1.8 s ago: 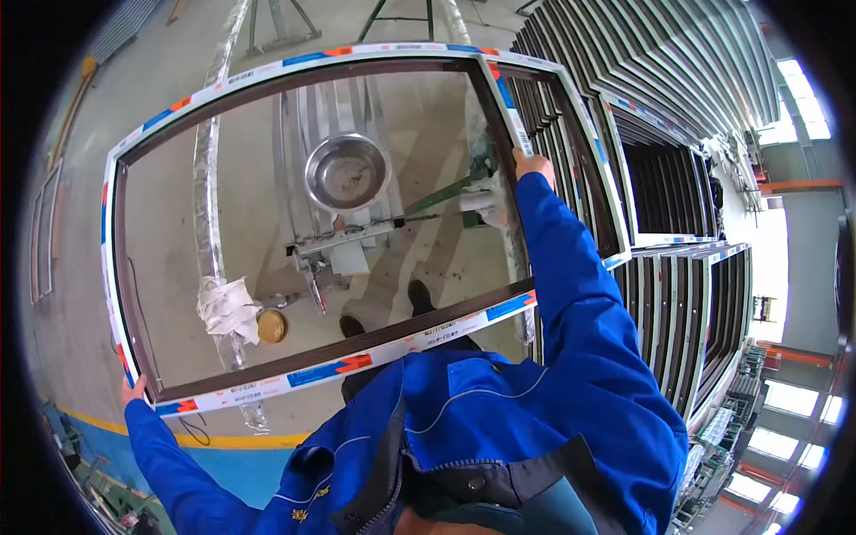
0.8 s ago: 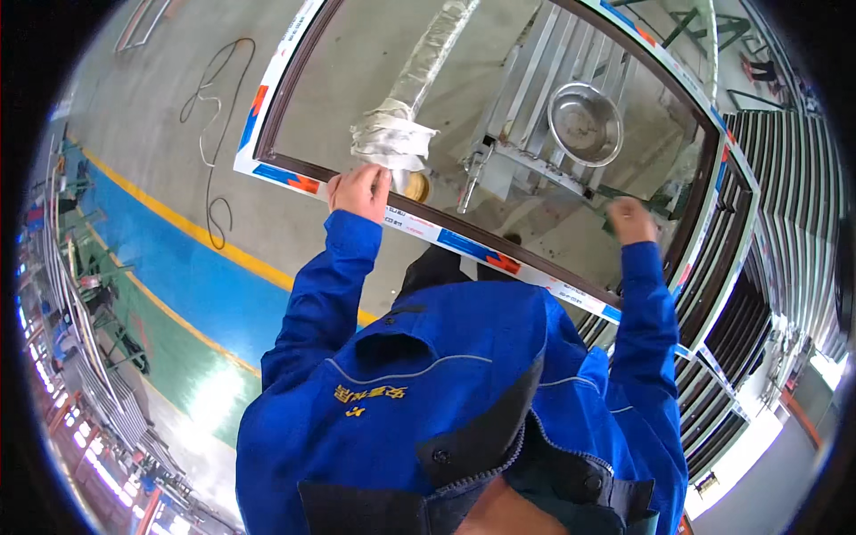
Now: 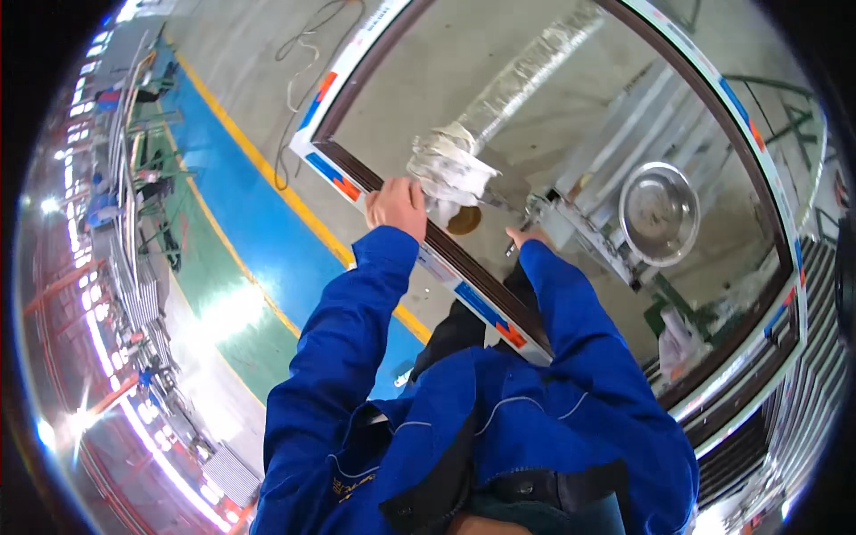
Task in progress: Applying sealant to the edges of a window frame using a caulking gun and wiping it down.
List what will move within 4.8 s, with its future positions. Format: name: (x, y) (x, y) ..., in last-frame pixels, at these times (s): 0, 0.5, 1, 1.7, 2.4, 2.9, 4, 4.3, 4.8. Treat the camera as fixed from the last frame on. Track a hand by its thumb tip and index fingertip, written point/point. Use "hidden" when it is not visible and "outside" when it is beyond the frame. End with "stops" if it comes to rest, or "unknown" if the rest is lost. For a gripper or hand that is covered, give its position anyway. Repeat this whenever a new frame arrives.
window frame with white, blue and orange protective film: (575, 187) (582, 171) (581, 165) (596, 144) (593, 170) (613, 214) (563, 161) stops
metal caulking gun with red trigger: (526, 222) (526, 222) (526, 222) (526, 222) (526, 222) (526, 222) (527, 217) (549, 216) (570, 229)
sawhorse with plastic-wrapped top bar: (515, 83) (515, 83) (515, 83) (490, 71) (469, 21) (432, 28) stops
left hand: (417, 183)/(411, 190) (421, 183)/(415, 189) (396, 246)/(377, 223) (395, 238)/(392, 234) (322, 192)/(300, 167) (397, 183)/(394, 177) (392, 176)/(388, 182) (392, 175)/(389, 183) (442, 223)/(435, 223)
right hand: (502, 230)/(519, 237) (495, 245)/(506, 254) (470, 288)/(486, 248) (504, 268)/(514, 223) (465, 292)/(490, 242) (504, 269)/(539, 243) (522, 238)/(526, 246) (547, 256)/(546, 242) (577, 345)/(569, 299)

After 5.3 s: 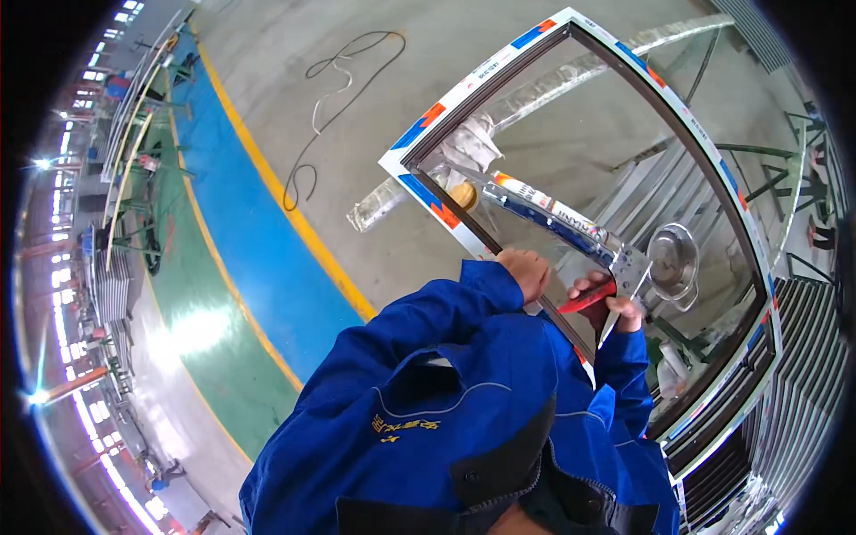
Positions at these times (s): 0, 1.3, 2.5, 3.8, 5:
metal caulking gun with red trigger: (582, 235) (598, 209) (548, 189) (535, 187) (539, 185)
left hand: (547, 273)/(536, 274) (523, 268)/(513, 266) (536, 297)/(530, 289) stops
right hand: (615, 305)/(596, 275) (599, 263)/(578, 237) (577, 233)/(550, 220) (555, 223)/(539, 224) (558, 221)/(544, 221)

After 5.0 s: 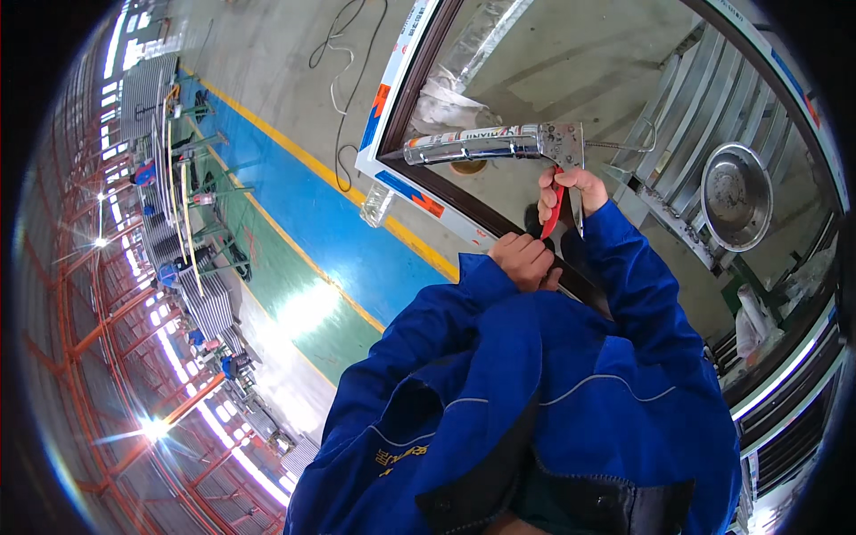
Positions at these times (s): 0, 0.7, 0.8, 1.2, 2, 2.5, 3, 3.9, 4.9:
metal caulking gun with red trigger: (518, 143) (519, 142) (519, 141) (500, 132) (446, 130) (419, 141) (556, 142) (593, 8) outside
left hand: (553, 269)/(543, 264) (552, 271)/(544, 264) (555, 271)/(546, 264) (553, 268)/(544, 263) (557, 268)/(545, 264) (561, 266)/(548, 261) (397, 238)/(394, 231) (448, 28)/(422, 21) (442, 30)/(417, 25)
right hand: (563, 176)/(545, 181) (564, 175)/(548, 182) (562, 174)/(547, 182) (546, 167)/(535, 177) (497, 167)/(497, 177) (466, 188)/(477, 195) (603, 237)/(583, 205) (587, 56)/(577, 41) (556, 27)/(550, 17)

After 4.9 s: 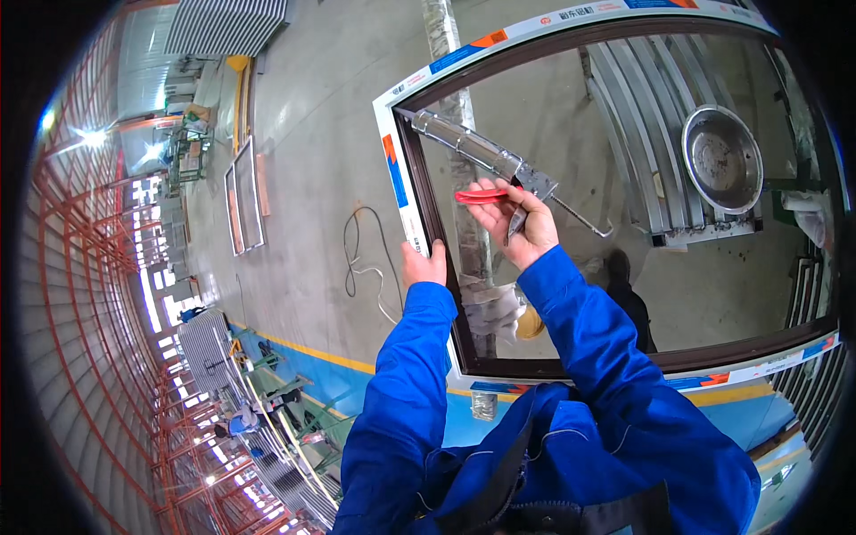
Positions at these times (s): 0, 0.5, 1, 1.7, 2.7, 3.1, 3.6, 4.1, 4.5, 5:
metal caulking gun with red trigger: (495, 159) (499, 161) (489, 149) (506, 154) (506, 152) (506, 152) (507, 152) (510, 150) (501, 140) (484, 120)
right hand: (512, 187)/(501, 181) (514, 200)/(506, 200) (523, 197)/(511, 183) (512, 203)/(508, 194) (520, 201)/(514, 195) (522, 200)/(516, 196) (523, 201)/(517, 197) (523, 200)/(517, 199) (518, 193)/(513, 193) (514, 172)/(510, 179)

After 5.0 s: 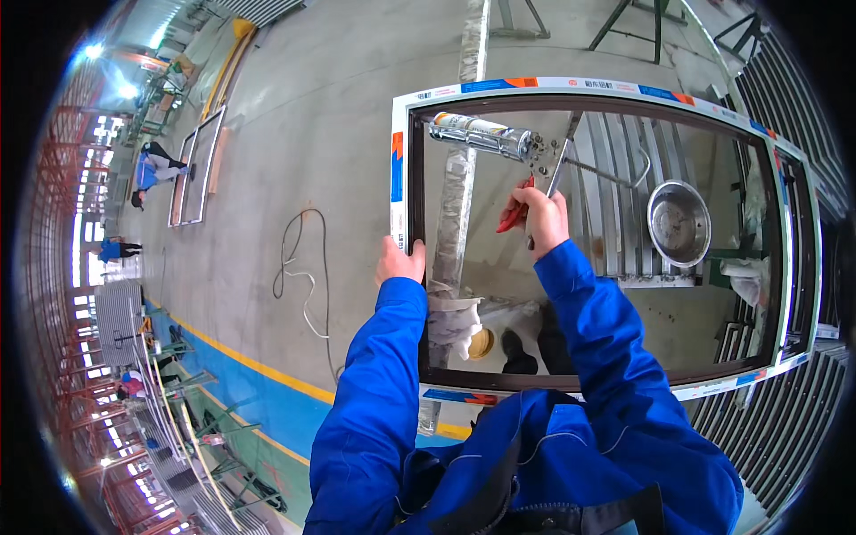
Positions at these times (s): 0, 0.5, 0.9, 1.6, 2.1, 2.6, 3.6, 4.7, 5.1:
metal caulking gun with red trigger: (511, 142) (441, 74) (713, 280) (764, 322) (741, 335) (719, 316) (726, 317) (721, 320) (718, 320)
left hand: (418, 242)/(395, 244) (422, 237)/(401, 240) (481, 239)/(460, 217) (711, 351)/(714, 342) (673, 363)/(683, 352) (693, 348)/(699, 339) (704, 336)/(701, 341) (701, 336)/(694, 344) (697, 336)/(689, 344)
right hand: (522, 191)/(516, 197) (493, 110)/(502, 121) (679, 349)/(686, 326) (787, 365)/(782, 327) (783, 333)/(774, 329) (723, 423)/(717, 420) (697, 441)/(691, 441) (683, 446)/(676, 448) (683, 444)/(680, 447)

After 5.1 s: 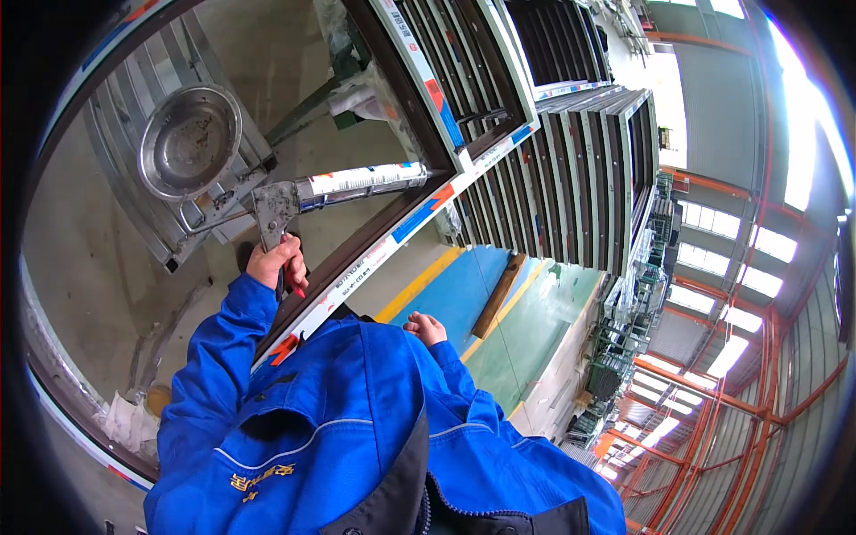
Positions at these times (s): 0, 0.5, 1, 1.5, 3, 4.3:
metal caulking gun with red trigger: (314, 193) (315, 193) (328, 191) (331, 189) (420, 140) (208, 28)
left hand: (290, 240)/(293, 250) (293, 238)/(295, 248) (313, 242)/(310, 253) (312, 240)/(309, 251) (376, 189)/(348, 200) (237, 53)/(237, 46)
right hand: (414, 313)/(415, 316) (415, 312)/(410, 317) (412, 314)/(413, 318) (411, 312)/(412, 317) (419, 286)/(415, 291) (387, 35)/(416, 48)

